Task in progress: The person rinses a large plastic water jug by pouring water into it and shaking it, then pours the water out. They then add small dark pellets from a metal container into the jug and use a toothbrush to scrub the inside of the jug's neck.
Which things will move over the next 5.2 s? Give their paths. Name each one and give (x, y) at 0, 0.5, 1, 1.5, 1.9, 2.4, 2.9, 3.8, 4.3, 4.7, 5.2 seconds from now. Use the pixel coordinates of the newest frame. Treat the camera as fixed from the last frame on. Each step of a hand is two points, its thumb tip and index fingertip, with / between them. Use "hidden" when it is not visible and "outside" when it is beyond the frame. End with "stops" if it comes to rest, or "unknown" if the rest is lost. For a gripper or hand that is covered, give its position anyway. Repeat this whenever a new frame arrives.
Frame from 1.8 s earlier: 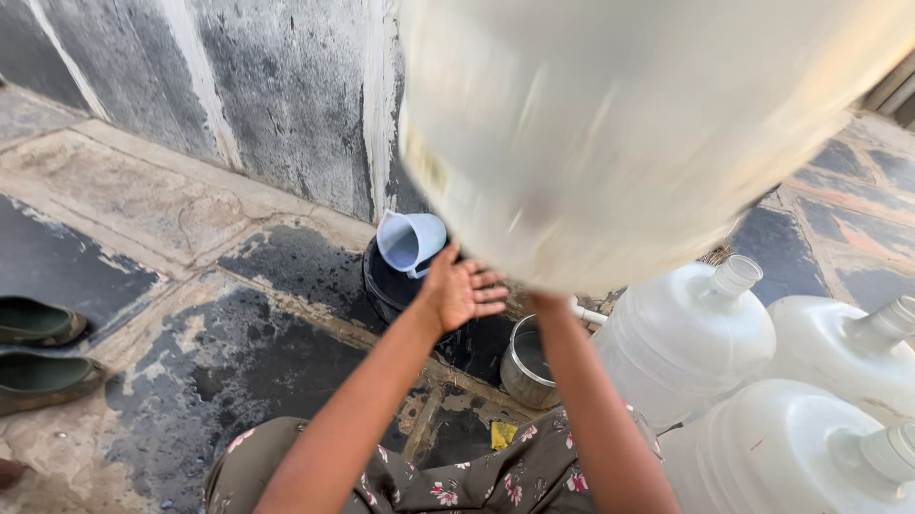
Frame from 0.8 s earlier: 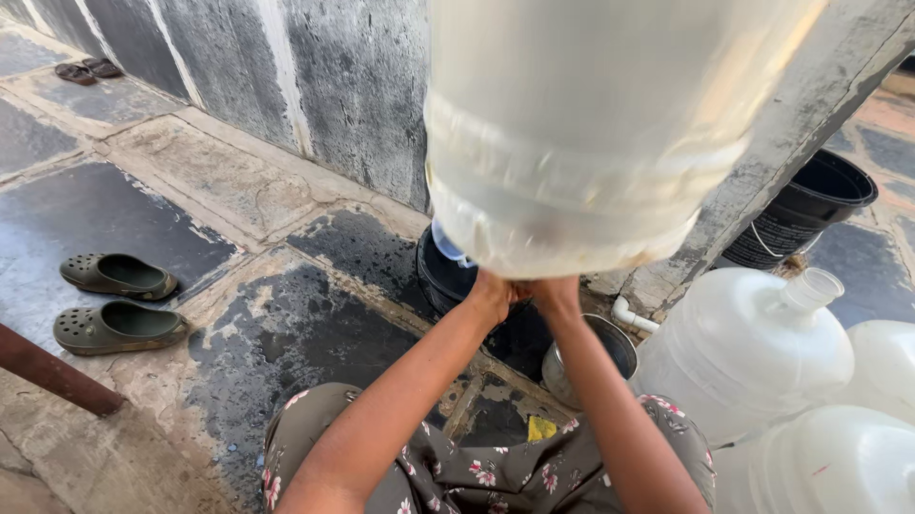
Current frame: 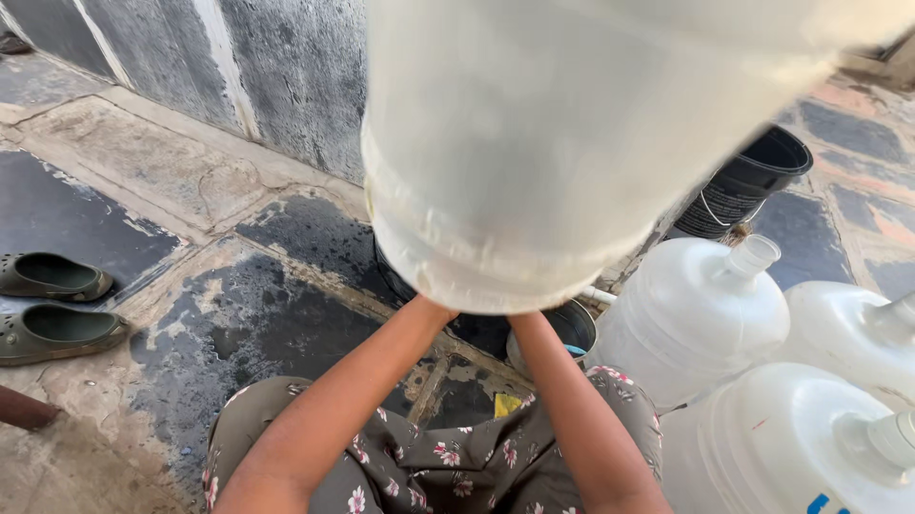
large dented translucent water jug: (558, 136) (533, 126) (481, 140) (484, 148) (481, 155) (580, 140) (584, 139) (657, 184) (567, 151) (517, 155) (584, 184)
left hand: (456, 230)/(483, 241) (466, 229)/(492, 234) (440, 221)/(469, 240) (442, 224)/(464, 233) (441, 236)/(457, 251) (436, 225)/(465, 236) (436, 230)/(469, 241) (446, 221)/(481, 219) (317, 151)/(364, 139) (356, 140)/(394, 124) (311, 134)/(351, 127)
right hand: (472, 252)/(484, 241) (466, 235)/(478, 219) (461, 222)/(474, 211) (456, 230)/(472, 219) (440, 240)/(459, 228) (450, 228)/(459, 217) (471, 239)/(479, 231) (502, 239)/(510, 228) (502, 268)/(519, 236) (503, 262)/(526, 236) (514, 267)/(533, 240)

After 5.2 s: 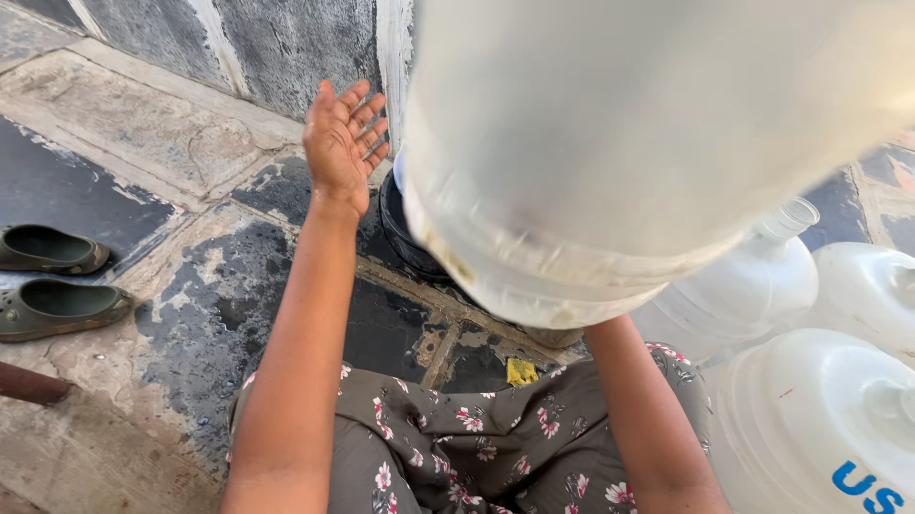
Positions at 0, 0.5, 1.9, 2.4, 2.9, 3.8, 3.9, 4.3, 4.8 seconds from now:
large dented translucent water jug: (615, 143) (387, 168) (468, 164) (569, 180) (431, 180) (422, 143) (403, 141) (603, 141) (402, 146)
left hand: (324, 89)/(365, 80) (293, 146)/(336, 123) (278, 111)/(309, 77) unknown
right hand: (537, 233)/(556, 204) (498, 256)/(510, 223) (473, 255)/(480, 217) (509, 225)/(520, 202) (477, 242)/(498, 210) (480, 244)/(508, 201) (483, 233)/(523, 191) (505, 224)/(538, 191) (486, 237)/(513, 198)

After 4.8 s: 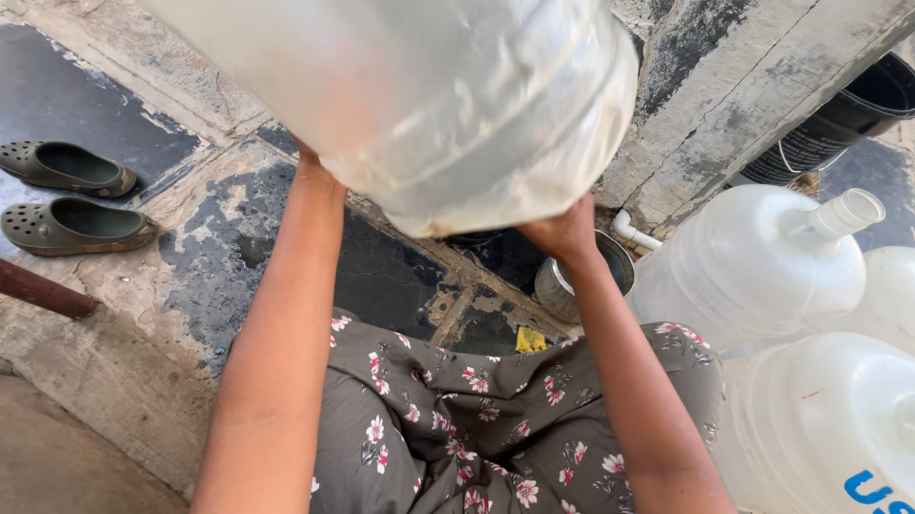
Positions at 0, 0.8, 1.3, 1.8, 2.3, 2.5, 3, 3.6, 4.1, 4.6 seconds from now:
large dented translucent water jug: (429, 97) (494, 133) (600, 109) (495, 120) (583, 129) (601, 133) (453, 99) (564, 133) (523, 110) (558, 120)
left hand: (266, 60)/(331, 18) (298, 52)/(352, 18) (328, 47)/(413, 24) (296, 55)/(343, 27) (284, 44)/(371, 17) (309, 37)/(378, 7) (280, 52)/(321, 15) (325, 29)/outside (320, 48)/(372, 17) (323, 33)/(370, 5)
right hand: (509, 203)/(541, 164) (518, 209)/(547, 165) (533, 188)/(547, 167) (506, 208)/(525, 164) (509, 196)/(523, 168) (497, 208)/(508, 181) (516, 195)/(537, 155) (516, 207)/(538, 172) (525, 182)/(564, 153) (507, 203)/(533, 169)

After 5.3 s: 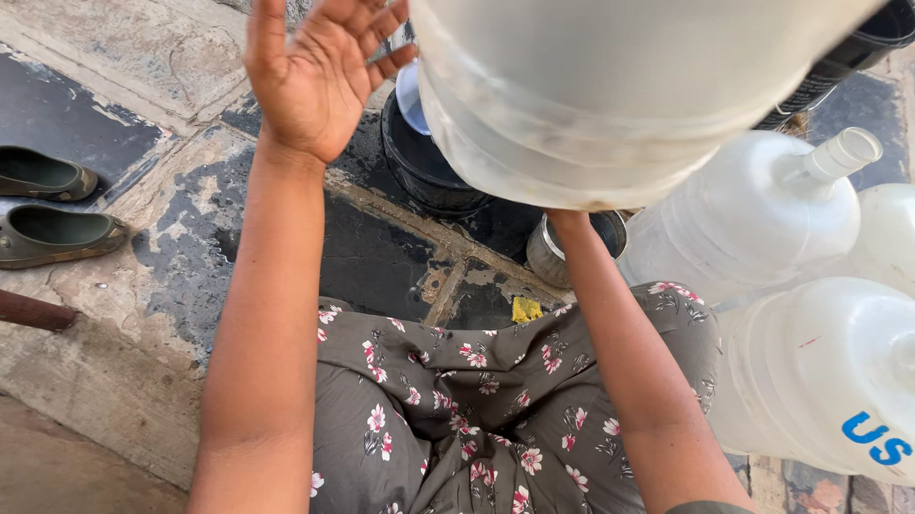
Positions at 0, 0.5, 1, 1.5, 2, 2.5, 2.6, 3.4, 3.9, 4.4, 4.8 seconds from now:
large dented translucent water jug: (608, 89) (424, 74) (673, 29) outside outside (223, 26) (187, 90) (46, 291) (78, 243) (171, 271) (205, 266)
left hand: (270, 1)/outside (248, 27)/outside (407, 72)/(443, 86) (485, 124)/(516, 148) (463, 128)/(485, 123) (319, 176)/(224, 111) (262, 196)/(187, 141) outside (101, 248)/outside (245, 267)/(182, 241) (674, 347)/(650, 354)
right hand: (510, 171)/(537, 136) (492, 179)/(512, 137) (547, 121)/(573, 86) (507, 142)/(535, 112) (472, 148)/(481, 127) (270, 142)/(267, 136) (215, 162)/(211, 161) outside (350, 230)/(361, 198) (525, 339)/(497, 312) (567, 350)/(565, 319)

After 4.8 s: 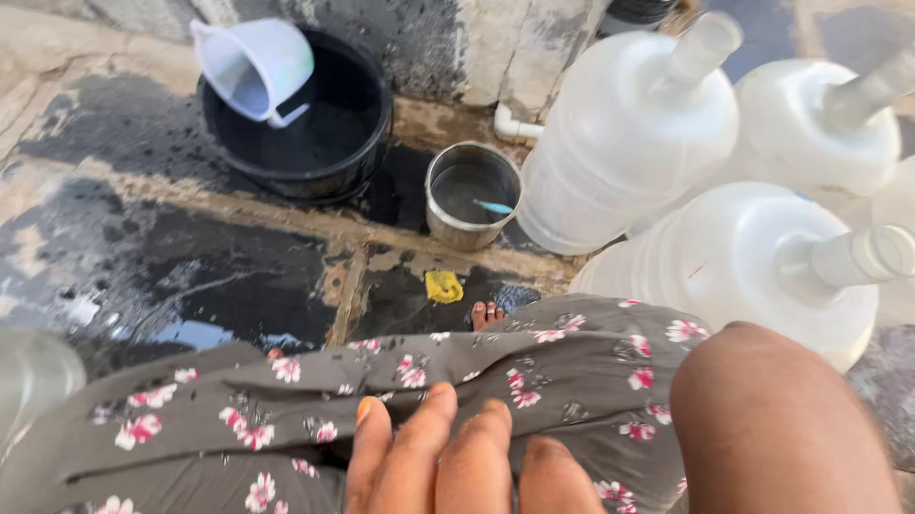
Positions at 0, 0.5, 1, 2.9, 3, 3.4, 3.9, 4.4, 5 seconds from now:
large whitish plastic water jug: (626, 140) (626, 140) (626, 140) (403, 152) (367, 198) (330, 210) (238, 228) (237, 230) (227, 238)
left hand: (540, 420)/(515, 433) (433, 303)/(372, 301) (364, 287)/(326, 266) (239, 72)/(242, 27) (231, 96)/(255, 78) (293, 153)/(240, 80) (149, 193)/(145, 121) (209, 173)/(170, 135) (192, 177)/(173, 139)
right hand: (445, 408)/(439, 365) (362, 385)/(367, 376) (414, 216)/(410, 214) unknown

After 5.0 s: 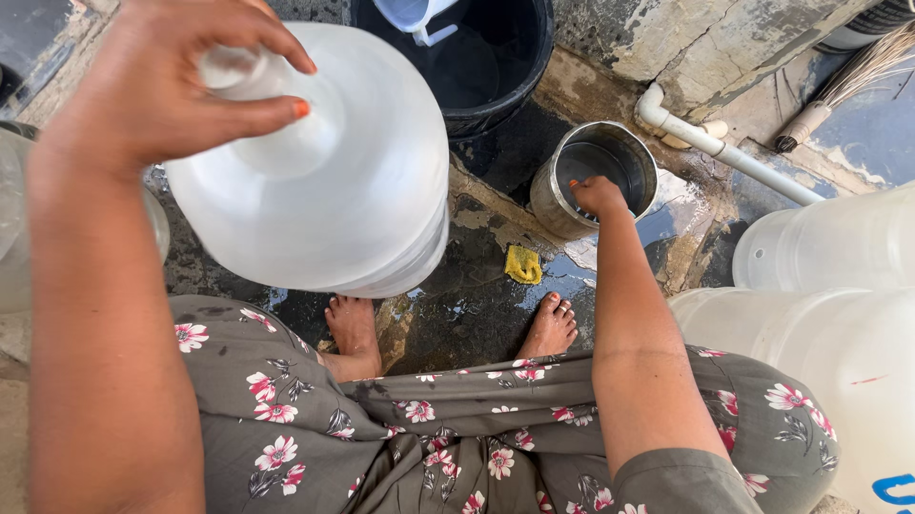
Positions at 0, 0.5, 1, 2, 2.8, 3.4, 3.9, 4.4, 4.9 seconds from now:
large whitish plastic water jug: (315, 164) (288, 156) (376, 117) (448, 147) (456, 164) (454, 159) (461, 165) (450, 176) (431, 195)
handful of small dark pellets: hidden hidden hidden hidden hidden (596, 171) (598, 177) (607, 176) (622, 175)
left hand: (297, 113)/(290, 63) (229, 45)/(179, 4) (382, 68)/outside (488, 179)/(504, 75) (529, 199)/(528, 84) (536, 171)/(535, 71) (545, 173)/(541, 81) (546, 175)/(542, 87) (534, 186)/(531, 101)
right hand: (570, 183)/(582, 189) (571, 185)/(573, 185) (553, 201)/(564, 184) (561, 205)/(586, 189) (543, 213)/(546, 208) (619, 156)/(610, 147) (617, 164)/(619, 154) (631, 166)/(627, 155) (647, 165)/(653, 149)

